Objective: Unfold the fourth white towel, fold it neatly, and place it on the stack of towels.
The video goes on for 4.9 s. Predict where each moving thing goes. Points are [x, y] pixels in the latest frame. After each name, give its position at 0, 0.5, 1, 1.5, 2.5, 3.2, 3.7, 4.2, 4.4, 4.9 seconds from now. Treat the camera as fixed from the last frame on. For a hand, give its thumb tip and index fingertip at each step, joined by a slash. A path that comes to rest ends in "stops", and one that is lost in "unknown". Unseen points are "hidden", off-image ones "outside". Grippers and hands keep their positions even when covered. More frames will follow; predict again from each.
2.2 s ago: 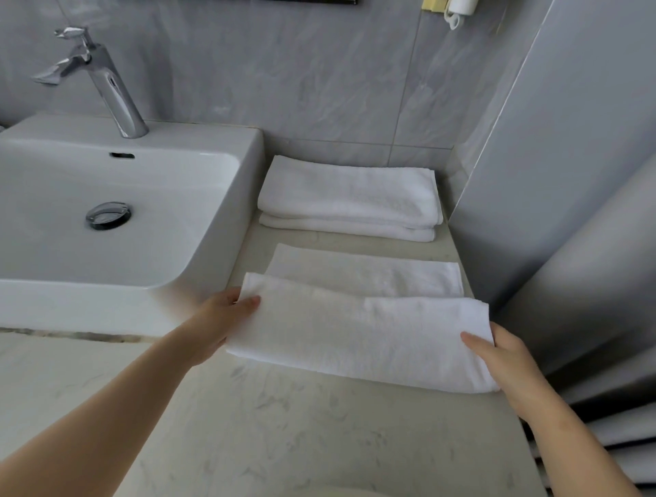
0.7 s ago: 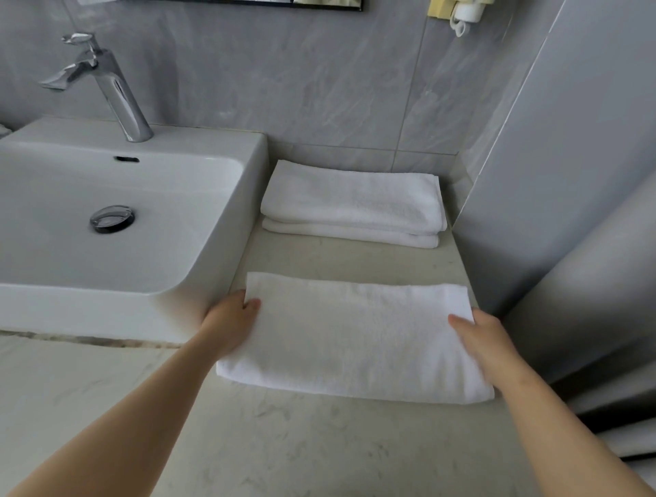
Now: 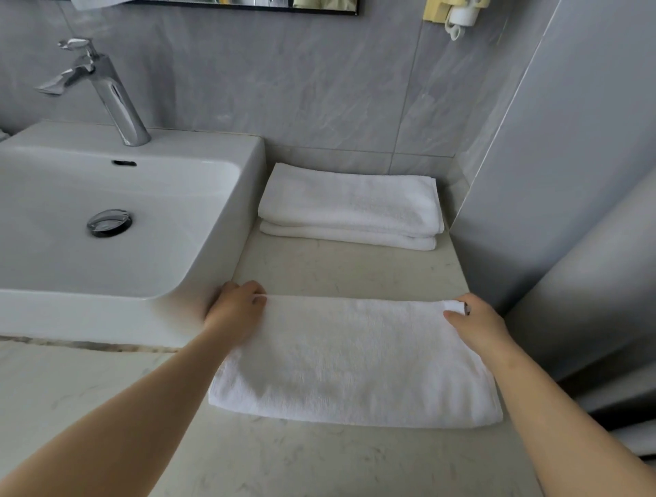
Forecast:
white hand towel: [356, 361] [358, 362] [357, 360] [358, 356] [350, 359] [354, 362] [350, 355] [354, 351] [350, 340] [357, 233]
left hand: [260, 294]/[262, 297] [264, 292]/[263, 294] [264, 291]/[268, 274] [325, 323]/[322, 290] [263, 329]/[232, 300] [262, 333]/[244, 334] [254, 323]/[242, 326] [252, 319]/[235, 313] [249, 296]/[235, 280] [250, 191]/[268, 186]
right hand: [447, 310]/[449, 307] [444, 305]/[438, 302] [450, 302]/[440, 297] [434, 304]/[437, 278] [423, 329]/[441, 305] [435, 340]/[461, 342] [434, 332]/[440, 332] [438, 337]/[439, 341] [431, 334]/[434, 317] [443, 219]/[443, 213]

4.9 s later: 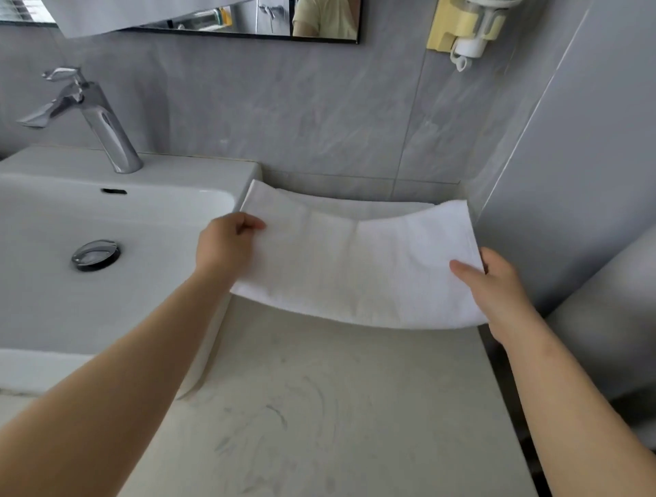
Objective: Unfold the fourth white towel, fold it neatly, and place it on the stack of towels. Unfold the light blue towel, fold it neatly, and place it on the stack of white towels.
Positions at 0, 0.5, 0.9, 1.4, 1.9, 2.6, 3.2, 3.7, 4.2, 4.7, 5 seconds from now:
white hand towel: [358, 268] [356, 216] [354, 228] [349, 227] stops
left hand: [243, 228]/[263, 222] [264, 189]/[278, 187] [271, 216]/[274, 209] [296, 293]/[297, 270] [265, 359]/[270, 330] [55, 479]/[61, 442] outside outside outside outside outside
right hand: [451, 260]/[451, 254] [436, 212]/[433, 208] [434, 230]/[443, 213] [363, 308]/[375, 281] [317, 371]/[324, 340] [93, 487]/[104, 441] outside outside outside outside outside

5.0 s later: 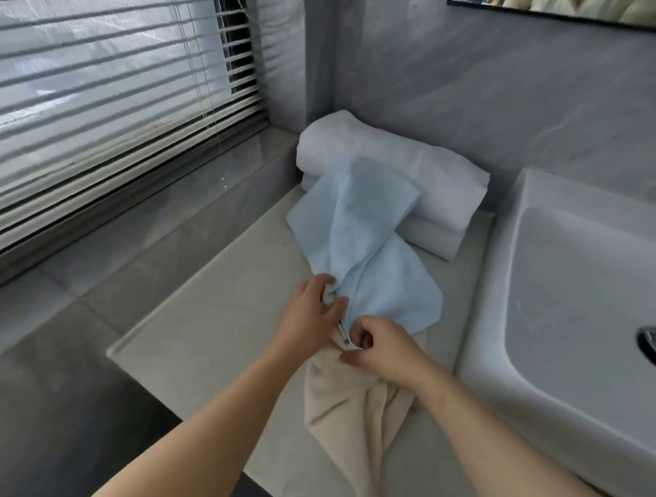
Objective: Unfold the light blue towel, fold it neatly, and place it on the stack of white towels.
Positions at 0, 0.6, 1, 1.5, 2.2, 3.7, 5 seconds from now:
light blue striped towel: [364, 249] [349, 269] [342, 272] [442, 357] outside outside outside
left hand: [343, 295]/[333, 277] [294, 267]/[295, 280] [347, 267]/[383, 268] [522, 380]/[504, 370] unknown
right hand: [338, 355]/[355, 346] [392, 310]/[412, 329] [369, 322]/[386, 277] [559, 422]/[541, 410] outside outside outside

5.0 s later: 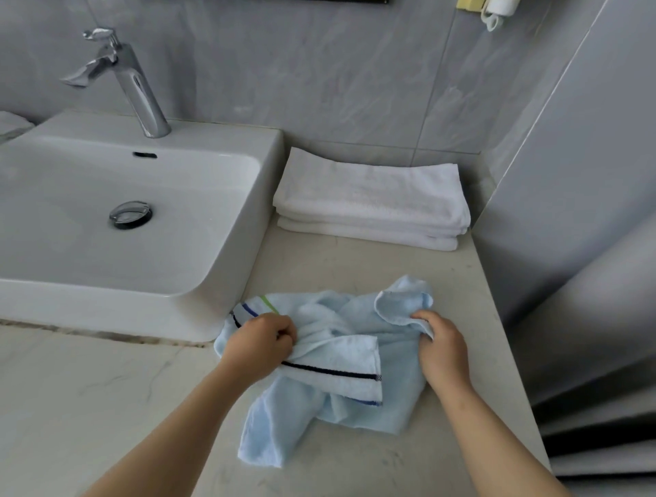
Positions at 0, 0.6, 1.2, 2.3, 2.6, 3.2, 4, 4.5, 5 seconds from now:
light blue striped towel: [333, 361] [331, 364] [339, 380] [345, 396] [337, 389] [335, 391] [338, 387] [335, 393] [348, 361]
left hand: [278, 334]/[290, 346] [309, 331]/[324, 321] [342, 320]/[338, 320] [337, 340]/[319, 295] [291, 319]/[296, 311] [314, 296]/[302, 304] [310, 321]/[309, 298] [311, 336]/[313, 297] [292, 269]/[269, 240]
right hand: [428, 339]/[410, 318] [378, 341]/[367, 316] [370, 338]/[370, 318] [401, 329]/[415, 302] [418, 329]/[415, 324] [408, 332]/[408, 322] [385, 326]/[383, 314] [377, 347]/[388, 353] [409, 267]/[445, 229]

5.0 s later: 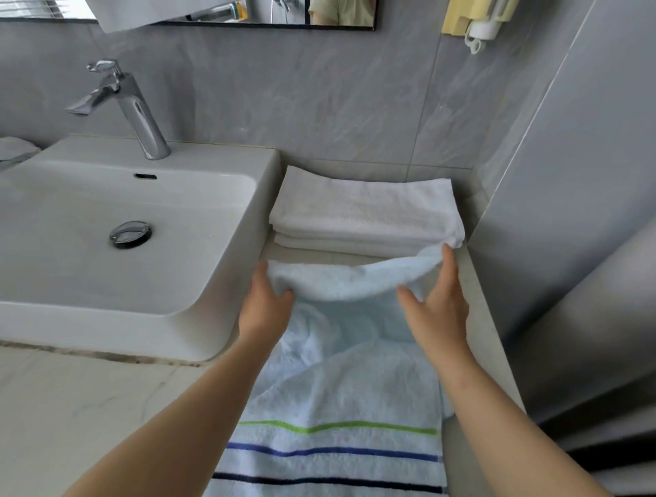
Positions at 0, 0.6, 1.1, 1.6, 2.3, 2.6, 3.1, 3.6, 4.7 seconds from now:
light blue striped towel: [343, 379] [343, 387] [343, 384] [345, 385] [342, 390] [342, 391] [342, 367] [347, 358] [345, 379]
left hand: [287, 286]/[264, 257] [321, 311]/[311, 319] [327, 344]/[325, 302] [327, 343]/[322, 307] [334, 360]/[337, 321] [332, 353]/[335, 316] [339, 336]/[337, 312] [342, 383]/[337, 335] [312, 360]/[287, 336]
right hand: [402, 283]/[437, 244] [376, 335]/[381, 331] [378, 337]/[388, 311] [368, 343]/[383, 309] [354, 362]/[360, 328] [355, 363]/[360, 331] [357, 383]/[350, 345] [343, 409]/[345, 408] [408, 352]/[410, 361]

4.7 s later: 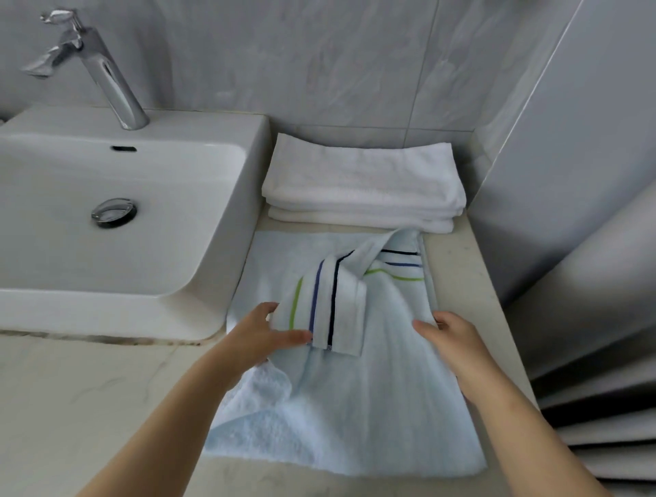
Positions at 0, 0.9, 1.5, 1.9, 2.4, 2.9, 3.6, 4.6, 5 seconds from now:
light blue striped towel: [348, 350] [350, 363] [353, 363] [354, 361] [353, 360] [348, 351] stops
left hand: [315, 334]/[288, 311] [269, 361]/[277, 361] [247, 353]/[236, 333] [308, 323]/[318, 309] [282, 255]/[281, 259] [276, 240]/[276, 240] [273, 234]/[275, 235] [323, 332]/[322, 289] [292, 351]/[286, 308]
right hand: [411, 321]/[412, 330] [430, 362]/[437, 375] [446, 349]/[452, 352] [422, 318]/[427, 300] [424, 265]/[427, 258] [426, 252]/[426, 259] [440, 256]/[440, 257] [381, 349]/[386, 304] [408, 360]/[413, 329]

